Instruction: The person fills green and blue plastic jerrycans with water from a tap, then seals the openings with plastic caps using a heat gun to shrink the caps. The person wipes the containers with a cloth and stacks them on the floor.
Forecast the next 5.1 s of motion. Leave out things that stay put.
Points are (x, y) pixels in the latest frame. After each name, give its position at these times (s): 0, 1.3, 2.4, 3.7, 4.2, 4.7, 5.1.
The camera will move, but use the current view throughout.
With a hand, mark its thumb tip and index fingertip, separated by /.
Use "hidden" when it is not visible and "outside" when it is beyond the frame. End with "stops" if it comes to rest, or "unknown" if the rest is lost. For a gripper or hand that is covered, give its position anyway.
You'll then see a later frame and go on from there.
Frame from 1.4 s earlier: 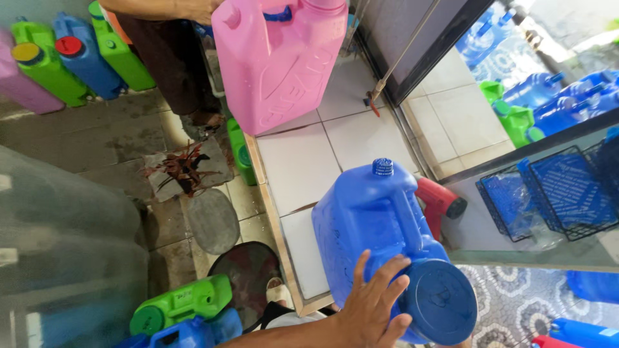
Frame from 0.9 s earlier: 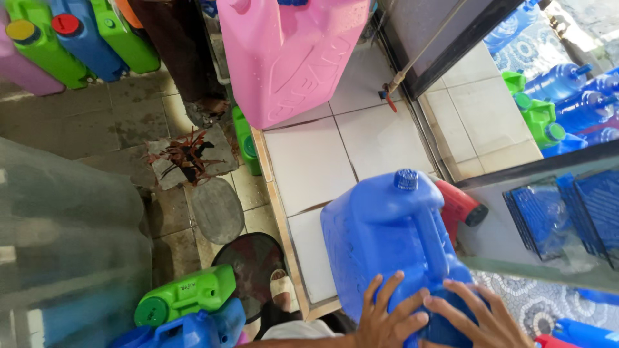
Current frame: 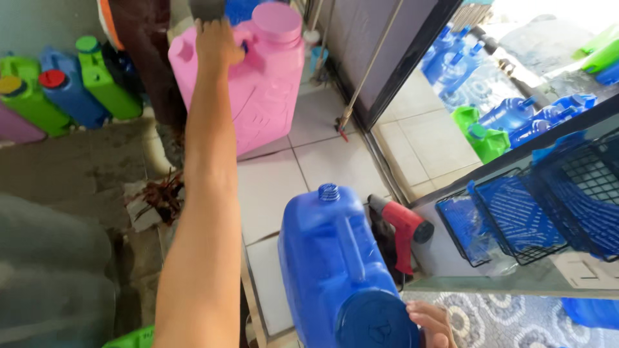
pink jerrycan: hidden (258, 155) (259, 147) (241, 151) stops
pink screw cap: (277, 22) (322, 77) (345, 150) (345, 182) stops
beige wiping cloth: hidden hidden hidden hidden (362, 289) (385, 292) (387, 274)
right hand: (442, 331)/(412, 309) (314, 89)/(314, 52) (369, 131)/(343, 125) unknown

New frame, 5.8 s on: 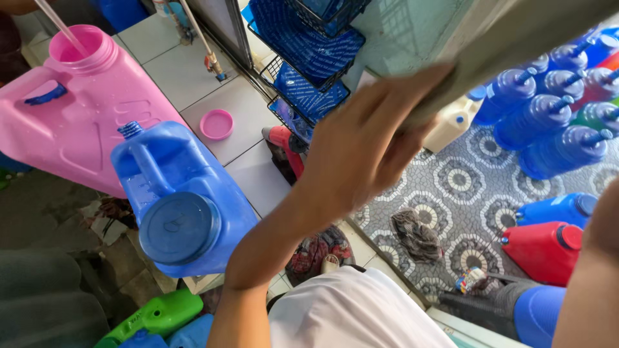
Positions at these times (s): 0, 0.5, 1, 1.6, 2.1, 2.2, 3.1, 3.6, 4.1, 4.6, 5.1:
beige wiping cloth: (522, 53) (427, 134) (427, 134) (427, 134) (427, 134) (427, 134) (427, 134) (427, 134) (427, 134) (427, 134) hidden
large blue shrink seal band: hidden (319, 68) (320, 147) (225, 246) (173, 221) (173, 219) (203, 246) (193, 254) stops
small blue shrink seal: hidden hidden hidden hidden hidden hidden hidden hidden hidden (297, 92) (307, 224)
left hand: (405, 142)/(408, 97) (319, 77)/(313, 73) (325, 199)/(323, 188) (193, 279)/(168, 254) (147, 258)/(129, 242) (149, 255)/(136, 239) (153, 232)/(141, 219) (200, 264)/(129, 225) (206, 271)/(127, 222) (196, 246)/(169, 204) (274, 242)/(252, 200)
right hand: (550, 124)/(554, 82) (439, 142)/(437, 142) (357, 214)/(362, 191) (255, 212)/(261, 204) (202, 190)/(197, 181) (199, 190)/(195, 185) (186, 177)/(186, 176) (221, 182)/(201, 165) (314, 91)/(313, 70) (309, 105)/(307, 87) (313, 226)/(304, 208)

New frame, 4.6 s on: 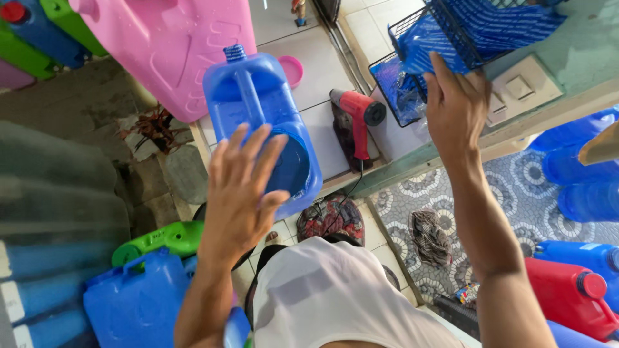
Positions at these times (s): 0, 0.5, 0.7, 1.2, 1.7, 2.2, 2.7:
small blue shrink seal: (421, 60) (377, 199) (347, 198) (325, 231) hidden hidden hidden
left hand: (291, 192)/(273, 142) (375, 210)/(355, 162) (352, 196)/(358, 185) (314, 222)/(320, 222) (295, 210)/(293, 209) (286, 196)/(291, 190) (288, 206)/(296, 199)
right hand: (428, 78)/(436, 58) (384, 203)/(378, 183) (371, 212)/(366, 195) (325, 218)/(324, 222) (304, 195)/(301, 194) (314, 182)/(317, 170) (341, 112)/(344, 113)

